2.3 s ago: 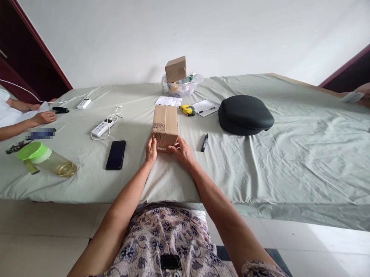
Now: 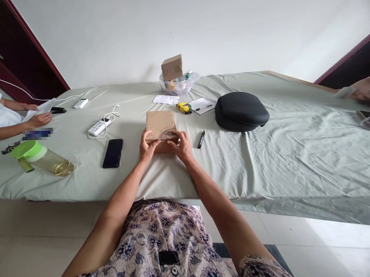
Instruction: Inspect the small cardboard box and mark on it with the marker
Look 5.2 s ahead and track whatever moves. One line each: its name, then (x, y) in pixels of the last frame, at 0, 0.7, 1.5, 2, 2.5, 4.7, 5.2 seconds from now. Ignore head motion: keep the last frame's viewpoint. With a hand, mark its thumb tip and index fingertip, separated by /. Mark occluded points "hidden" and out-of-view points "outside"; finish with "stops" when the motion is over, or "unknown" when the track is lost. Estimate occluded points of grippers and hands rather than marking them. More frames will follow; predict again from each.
left hand: (159, 140)/(151, 132) (160, 141)/(151, 131) (159, 140)/(149, 131) (158, 139)/(149, 130) (152, 137)/(144, 129) (154, 138)/(147, 132) (154, 138)/(147, 132)
right hand: (167, 141)/(171, 132) (167, 139)/(171, 131) (177, 135)/(172, 128) (168, 137)/(171, 128) (165, 145)/(172, 129) (168, 146)/(171, 145) (167, 142)/(169, 138)

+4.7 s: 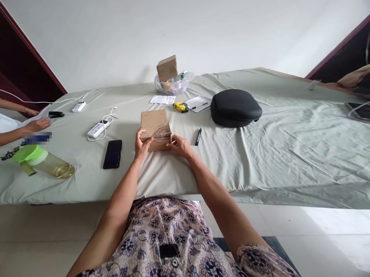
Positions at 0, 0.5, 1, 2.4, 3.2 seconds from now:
small cardboard box with black scribbles: (156, 129) (155, 130) (159, 132) (159, 129) (165, 122)
left hand: (152, 137)/(145, 131) (152, 137)/(145, 131) (148, 137)/(145, 129) (145, 135)/(148, 134) (145, 133)/(146, 131)
right hand: (166, 144)/(169, 143) (165, 141)/(167, 136) (170, 139)/(166, 132) (179, 129)/(178, 133) (171, 135)/(173, 125)

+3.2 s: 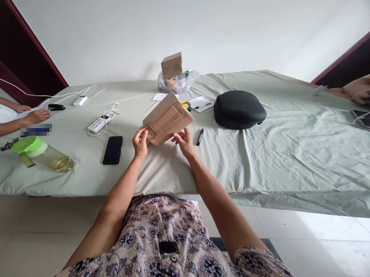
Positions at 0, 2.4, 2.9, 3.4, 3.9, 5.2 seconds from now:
small cardboard box with black scribbles: (168, 120) (160, 119) (164, 119) (166, 119) (162, 116) (164, 116)
right hand: (173, 133)/(176, 124) (174, 138)/(177, 125) (172, 140)/(175, 141) (175, 134)/(180, 124) (185, 129)/(187, 118) (183, 131)/(185, 118)

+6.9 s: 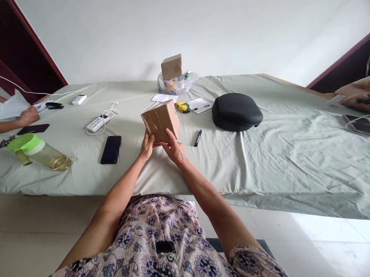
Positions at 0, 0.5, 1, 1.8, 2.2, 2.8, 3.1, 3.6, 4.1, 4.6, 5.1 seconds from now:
small cardboard box with black scribbles: (161, 121) (160, 122) (163, 120) (162, 128) (157, 129) (155, 127) (160, 124) (159, 123) (158, 126) (158, 123) (160, 123)
left hand: (155, 134)/(151, 123) (146, 132)/(147, 124) (140, 129)/(147, 129) (142, 130)/(144, 125) (134, 129)/(140, 127) (135, 128)/(136, 125) (155, 136)/(136, 121) (149, 133)/(134, 124) (139, 132)/(138, 129) (142, 133)/(137, 129) (156, 138)/(137, 124)
right hand: (161, 143)/(164, 129) (180, 132)/(177, 127) (186, 128)/(189, 126) (184, 130)/(183, 127) (172, 135)/(178, 123) (166, 142)/(179, 122) (167, 139)/(184, 121) (174, 133)/(179, 125) (178, 136)/(177, 133) (177, 135)/(178, 131) (166, 138)/(179, 126)

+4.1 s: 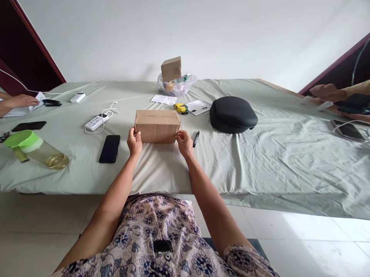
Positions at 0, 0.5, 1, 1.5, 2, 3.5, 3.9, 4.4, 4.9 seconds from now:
left hand: (138, 132)/(137, 128) (141, 132)/(136, 128) (154, 138)/(136, 123) (148, 133)/(136, 124) (142, 131)/(139, 128) (151, 137)/(136, 125) (156, 138)/(137, 126) (147, 132)/(138, 126) (142, 137)/(142, 136)
right hand: (176, 136)/(175, 134) (175, 135)/(177, 131) (165, 138)/(177, 126) (175, 133)/(179, 127) (177, 133)/(178, 129) (164, 138)/(183, 124) (163, 138)/(184, 123) (183, 131)/(184, 125) (180, 135)/(179, 132)

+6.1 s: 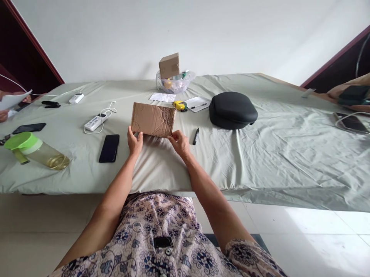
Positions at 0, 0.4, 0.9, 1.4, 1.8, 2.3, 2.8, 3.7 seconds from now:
small cardboard box with black scribbles: (153, 120) (152, 122) (154, 120) (156, 119) (157, 118) (152, 115) (157, 127) (160, 123)
left hand: (142, 132)/(130, 125) (147, 133)/(127, 122) (143, 132)/(129, 122) (139, 130)/(132, 122) (140, 129)/(128, 120) (155, 137)/(139, 122) (149, 132)/(146, 124) (154, 142)/(147, 131)
right hand: (166, 135)/(171, 138) (163, 137)/(168, 141) (167, 136)/(179, 120) (172, 131)/(183, 120) (179, 129)/(181, 126) (171, 131)/(174, 131) (171, 131)/(173, 136) (165, 143)/(171, 130)

